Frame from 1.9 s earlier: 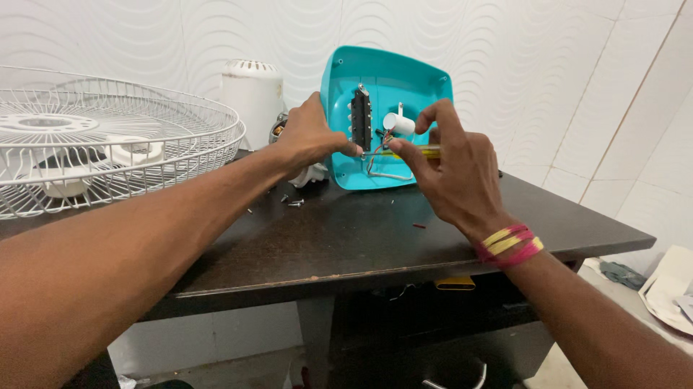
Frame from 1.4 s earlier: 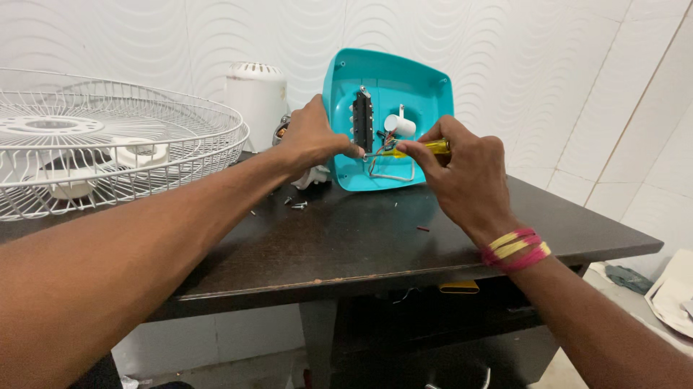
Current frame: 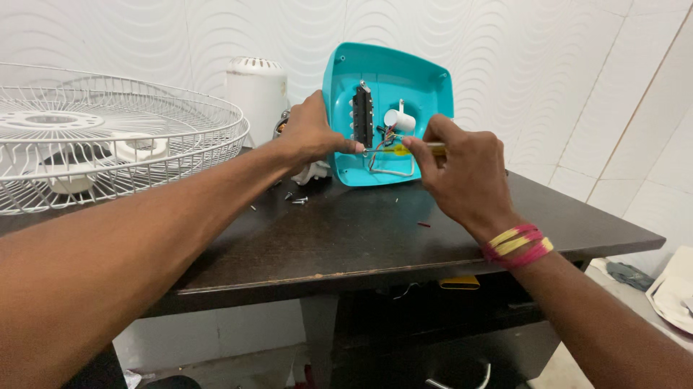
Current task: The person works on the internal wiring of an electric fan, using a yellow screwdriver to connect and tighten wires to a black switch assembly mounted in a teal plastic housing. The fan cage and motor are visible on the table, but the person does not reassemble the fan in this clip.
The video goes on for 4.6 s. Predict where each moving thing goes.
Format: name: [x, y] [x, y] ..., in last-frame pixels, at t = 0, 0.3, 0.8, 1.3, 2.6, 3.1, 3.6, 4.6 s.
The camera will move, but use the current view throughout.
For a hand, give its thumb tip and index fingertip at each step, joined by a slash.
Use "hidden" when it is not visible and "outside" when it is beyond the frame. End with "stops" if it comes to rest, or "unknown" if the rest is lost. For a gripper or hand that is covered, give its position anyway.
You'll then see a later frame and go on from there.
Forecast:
yellow screwdriver: [420, 146] [416, 152] [408, 158] [383, 161] [450, 101] [423, 120] [408, 156] [423, 150]
bundle of thin wires: [387, 146] [387, 146] [387, 146] [387, 146] [387, 146] [387, 146] [388, 165] [400, 168]
left hand: [361, 152]/[330, 112] [361, 152]/[335, 111] [361, 149]/[329, 113] [355, 145]/[329, 117] [347, 103]/[330, 59] [355, 129]/[370, 108] [365, 145]/[364, 142] [387, 183]/[394, 179]
right hand: [403, 139]/[424, 144] [399, 149]/[417, 149] [389, 157]/[412, 166] [391, 161]/[402, 190] [417, 129]/[429, 130] [409, 126]/[413, 121] [403, 178]/[401, 175] [423, 164]/[419, 162]

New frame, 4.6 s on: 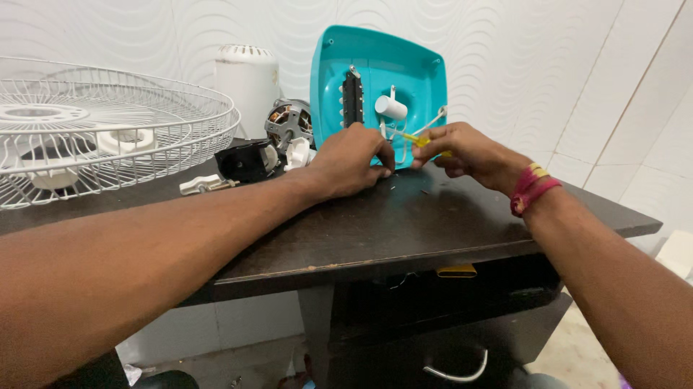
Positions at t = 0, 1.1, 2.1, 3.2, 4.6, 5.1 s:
yellow screwdriver: [419, 140] [431, 133] [414, 157] [416, 150] stops
bundle of thin wires: [395, 158] [388, 147] [388, 156] [387, 154] [382, 151] [377, 149]
left hand: [383, 174]/[389, 171] [368, 173]/[394, 167] [383, 166]/[385, 155] [374, 167]/[380, 162] [372, 162]/[390, 121] [353, 117]/[369, 103]
right hand: [419, 155]/[415, 153] [426, 142]/[422, 131] [389, 167]/[393, 153] [399, 161]/[399, 171] [403, 160]/[409, 177] [400, 158]/[409, 173]

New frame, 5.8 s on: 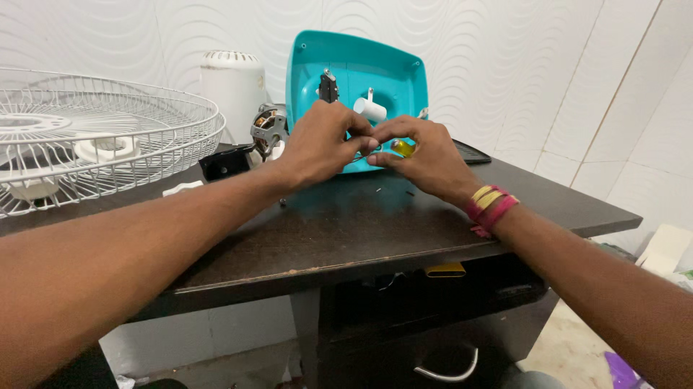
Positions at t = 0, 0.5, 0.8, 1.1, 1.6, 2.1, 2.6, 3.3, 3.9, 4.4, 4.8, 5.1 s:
yellow screwdriver: [402, 148] [407, 137] [405, 138] [401, 143] [406, 139] [404, 140] [408, 139] [411, 138] [406, 158] [408, 161] [418, 151] [441, 134]
bundle of thin wires: [371, 149] [369, 149] [368, 149] [368, 153] [368, 152] [368, 152] [369, 151] [372, 152] [371, 159] stops
left hand: [374, 142]/[373, 135] [367, 137]/[366, 129] [367, 138]/[364, 133] [364, 147]/[356, 143] [364, 143]/[363, 139] [364, 146]/[365, 143] [364, 141]/[363, 138] [369, 147]/[364, 146] [356, 167]/[381, 156] [344, 170]/[365, 160] [334, 174]/[372, 178] [334, 174]/[375, 183]
right hand: [368, 161]/[369, 145] [375, 139]/[373, 144] [375, 141]/[373, 145] [372, 145]/[373, 145] [376, 143]/[378, 141] [374, 144]/[375, 142] [380, 139]/[378, 141] [377, 144]/[379, 139] [397, 177]/[366, 170] [395, 184]/[379, 175] [406, 161]/[399, 163] [451, 93]/[438, 99]

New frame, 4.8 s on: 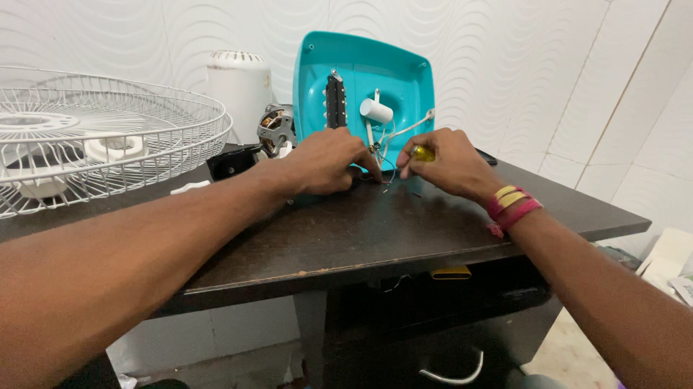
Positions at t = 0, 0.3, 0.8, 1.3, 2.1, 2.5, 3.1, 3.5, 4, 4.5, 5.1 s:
yellow screwdriver: [423, 153] [446, 137] [404, 126] [405, 132] [394, 133] [394, 133] [394, 133] [392, 133] [389, 136] [390, 134] [396, 132]
left hand: [339, 176]/[377, 180] [338, 175]/[380, 184] [340, 178]/[379, 182] [352, 179]/[379, 181] [344, 176]/[379, 185] [350, 179]/[379, 186] stops
right hand: [411, 163]/[404, 165] [457, 96]/[444, 101] [410, 77]/[406, 89] [415, 75]/[401, 103] [412, 76]/[399, 105] [409, 75]/[399, 105] [410, 75]/[399, 106] [409, 76]/[399, 107] [396, 78]/[395, 109] [400, 76]/[392, 110] [410, 77]/[405, 108]

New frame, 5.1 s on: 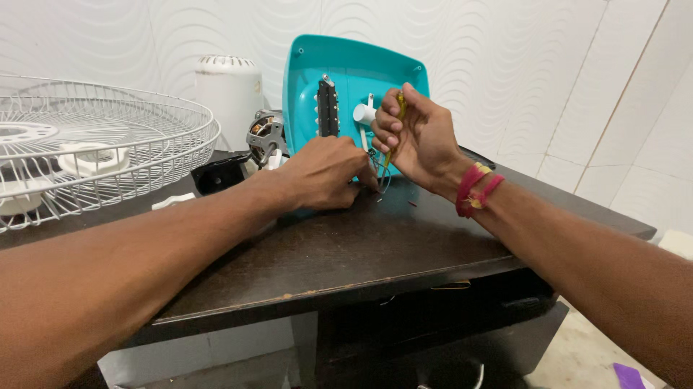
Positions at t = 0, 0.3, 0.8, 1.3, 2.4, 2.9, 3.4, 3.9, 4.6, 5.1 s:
right hand: [407, 82]/[403, 114] [406, 83]/[402, 115] [401, 82]/[394, 116] [385, 91]/[382, 111] [410, 85]/[399, 117] [395, 84]/[390, 122] [424, 93]/[420, 120] [420, 95]/[418, 121] [405, 93]/[405, 123] [414, 92]/[412, 122]

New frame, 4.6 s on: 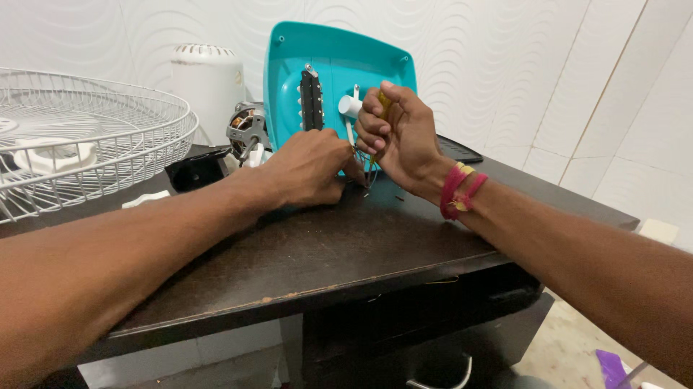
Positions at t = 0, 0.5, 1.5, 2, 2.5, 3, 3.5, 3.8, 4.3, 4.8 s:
yellow screwdriver: [378, 135] [381, 137] [377, 135] [381, 136] [382, 135] [379, 134] [371, 140] [391, 126] [378, 150] [392, 182]
left hand: [331, 183]/[363, 184] [329, 183]/[360, 186] [330, 182]/[363, 185] [329, 182]/[362, 185] [327, 182]/[359, 184] [328, 183]/[362, 184] [341, 184]/[361, 185] [346, 185]/[361, 185] [352, 181]/[358, 182] [351, 163]/[351, 162]
right hand: [386, 82]/[386, 113] [395, 81]/[393, 112] [391, 81]/[390, 113] [396, 81]/[393, 112] [395, 83]/[394, 112] [389, 80]/[389, 112] [373, 77]/[371, 116] [408, 61]/[391, 104] [373, 125]/[377, 147] [382, 136]/[380, 155]

